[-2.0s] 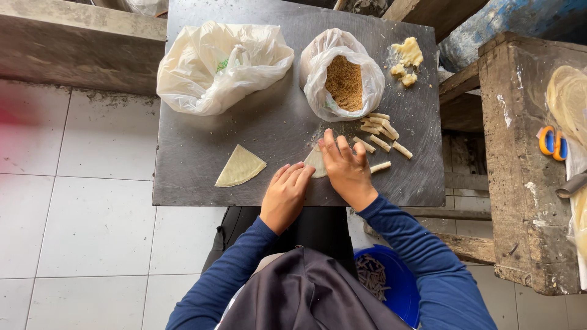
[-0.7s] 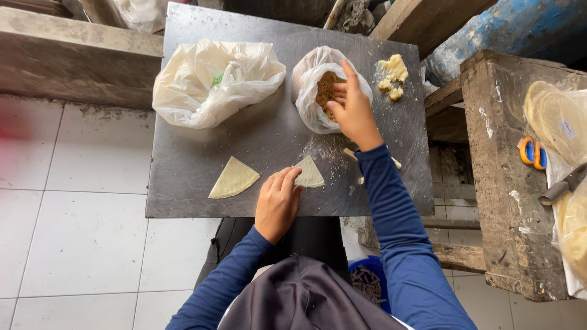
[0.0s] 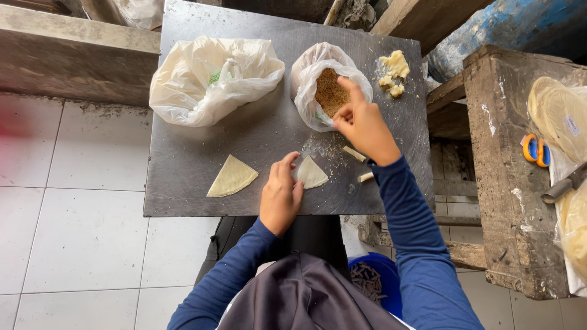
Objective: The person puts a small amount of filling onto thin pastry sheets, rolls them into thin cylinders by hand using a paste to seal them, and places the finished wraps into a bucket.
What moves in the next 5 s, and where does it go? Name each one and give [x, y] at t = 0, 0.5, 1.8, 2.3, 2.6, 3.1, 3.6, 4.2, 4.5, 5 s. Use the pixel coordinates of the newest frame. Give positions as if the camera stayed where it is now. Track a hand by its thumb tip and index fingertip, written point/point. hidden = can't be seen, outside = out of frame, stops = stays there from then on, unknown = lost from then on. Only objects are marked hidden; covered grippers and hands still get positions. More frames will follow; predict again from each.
thin pastry sheet wrap: [312, 172] [300, 180] [319, 176] [318, 175] [316, 174] stops
left hand: [301, 182]/[293, 154] [291, 182]/[284, 154] [311, 185]/[312, 161] [312, 191]/[316, 170] [311, 191]/[317, 171] [312, 192]/[319, 171] [313, 191]/[323, 170] [313, 186]/[319, 164] [311, 184]/[312, 158] [307, 179]/[315, 160]
right hand: [337, 121]/[342, 79] [304, 179]/[297, 146] [330, 182]/[334, 156] [326, 183]/[336, 156] [327, 181]/[337, 153] [317, 187]/[336, 159] [322, 180]/[338, 159] [319, 183]/[335, 155] [318, 180]/[327, 151] [316, 180]/[327, 151]

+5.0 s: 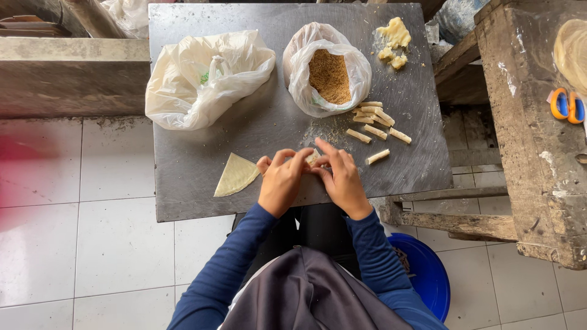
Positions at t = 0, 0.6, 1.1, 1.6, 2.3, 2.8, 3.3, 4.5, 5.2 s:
thin pastry sheet wrap: [312, 159] [314, 158] [313, 157] [312, 162] [312, 163] [309, 164] [308, 163] [349, 140] [349, 140]
thin pastry sheet wrap: [236, 175] [236, 175] [236, 175] [236, 175] [236, 175] [236, 175] [237, 175] [232, 177] [326, 141]
left hand: [305, 169]/[310, 149] [307, 164]/[305, 145] [308, 160]/[300, 141] [304, 167]/[307, 147] [285, 146]/[266, 121] [228, 177]/[207, 159] [227, 184]/[206, 168] [228, 193]/[202, 174] [259, 180]/[243, 159]
right hand: [314, 169]/[320, 138] [314, 165]/[327, 135] [313, 160]/[326, 129] [314, 164]/[324, 139] [321, 150]/[336, 122] [306, 175]/[311, 141] [309, 166]/[313, 142] [237, 177]/[234, 146] [316, 145]/[339, 122]

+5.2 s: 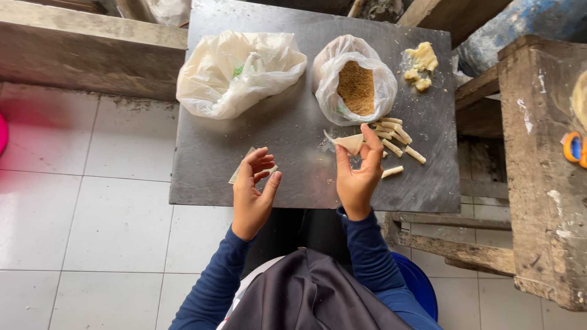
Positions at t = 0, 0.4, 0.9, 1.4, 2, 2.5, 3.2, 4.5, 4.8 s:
thin pastry sheet wrap: [349, 143] [324, 163] [329, 159] [329, 159] [328, 158] [326, 160] [330, 160] [322, 162] [328, 159]
left hand: [280, 172]/[267, 149] [308, 185]/[302, 159] [307, 179]/[317, 162] [311, 179]/[320, 162] [314, 181]/[322, 164] [314, 181]/[322, 164] [312, 180]/[320, 164] [312, 166]/[307, 148] [312, 166]/[307, 149]
right hand: [340, 145]/[367, 125] [404, 108]/[405, 84] [404, 52]/[405, 55] [411, 96]/[405, 81] [344, 155]/[330, 143] [337, 158]/[327, 142] [351, 97]/[347, 83] [327, 164]/[322, 159] [349, 170]/[339, 158]

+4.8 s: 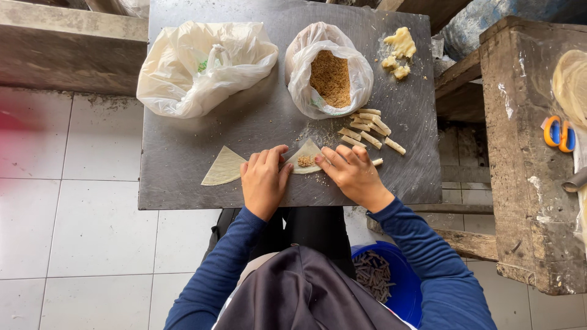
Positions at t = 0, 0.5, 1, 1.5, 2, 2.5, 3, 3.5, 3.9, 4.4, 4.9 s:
thin pastry sheet wrap: [306, 159] [308, 161] [306, 158] [306, 155] [305, 151] [307, 150] [307, 155] [306, 155] [304, 155] [317, 143] hidden
thin pastry sheet wrap: [225, 168] [225, 168] [225, 168] [225, 168] [225, 168] [225, 168] [225, 168] [225, 168] [225, 168] [233, 168] [320, 161]
left hand: [290, 166]/[285, 149] [289, 169]/[286, 150] [305, 176]/[304, 155] [297, 172]/[306, 157] [303, 159]/[296, 138] [301, 154]/[299, 137] [300, 158]/[300, 143] [295, 160]/[301, 144] [298, 139]/[291, 116] [223, 165]/[204, 146] [314, 160]/[310, 132]
right hand: [329, 169]/[318, 157] [326, 167]/[332, 164] [312, 167]/[317, 160] [309, 168]/[310, 162] [308, 163]/[316, 156] [306, 159]/[315, 154] [309, 158]/[314, 154] [310, 159]/[314, 155] [303, 136]/[314, 135] [323, 141]/[325, 139] [380, 123]/[379, 106]

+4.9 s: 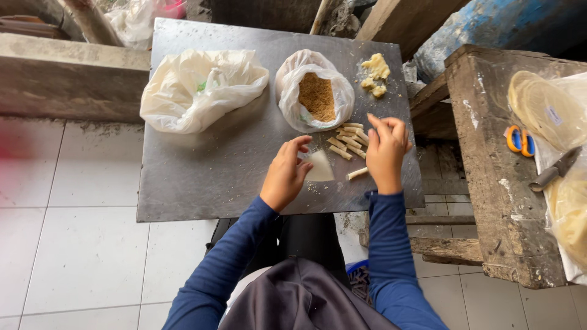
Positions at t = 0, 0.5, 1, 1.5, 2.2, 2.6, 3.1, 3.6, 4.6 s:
thin pastry sheet wrap: [317, 167] [301, 166] [308, 173] [306, 171] [302, 174] [308, 173] [308, 173] [308, 173] [314, 170]
left hand: [312, 166]/[308, 139] [290, 165]/[293, 144] [296, 173]/[294, 151] [295, 177]/[290, 156] [294, 177]/[290, 159] [295, 177]/[290, 159] [295, 178]/[289, 160] [291, 189]/[288, 166] [307, 183]/[309, 163]
right hand: [370, 134]/[369, 119] [366, 60]/[369, 63] [375, 104]/[374, 100] [322, 163]/[306, 158] [316, 170]/[308, 154] [336, 113]/[332, 85] [325, 100]/[316, 77] [326, 143]/[325, 115] [325, 174]/[329, 150]

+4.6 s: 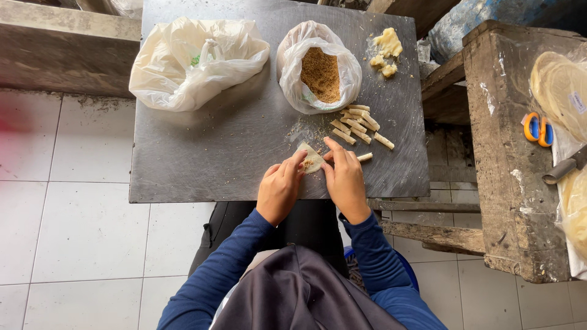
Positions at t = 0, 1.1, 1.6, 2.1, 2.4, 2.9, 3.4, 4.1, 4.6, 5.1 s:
thin pastry sheet wrap: [310, 159] [304, 154] [301, 155] [304, 156] [306, 154] [306, 159] [304, 165] [298, 156] [344, 143] [352, 156]
left hand: [302, 173]/[303, 152] [298, 172]/[309, 152] [302, 164]/[294, 141] [297, 169]/[299, 147] [301, 159]/[296, 139] [297, 167]/[303, 149] [294, 170]/[301, 154] [276, 136]/[259, 108] [266, 147]/[243, 119] [327, 163]/[335, 126]
right hand: [322, 163]/[326, 138] [307, 169]/[319, 144] [304, 162]/[307, 125] [306, 165]/[310, 139] [306, 162]/[315, 131] [304, 167]/[311, 141] [306, 167]/[316, 143] [308, 135]/[329, 110] [347, 143]/[356, 126] [356, 162]/[365, 138]

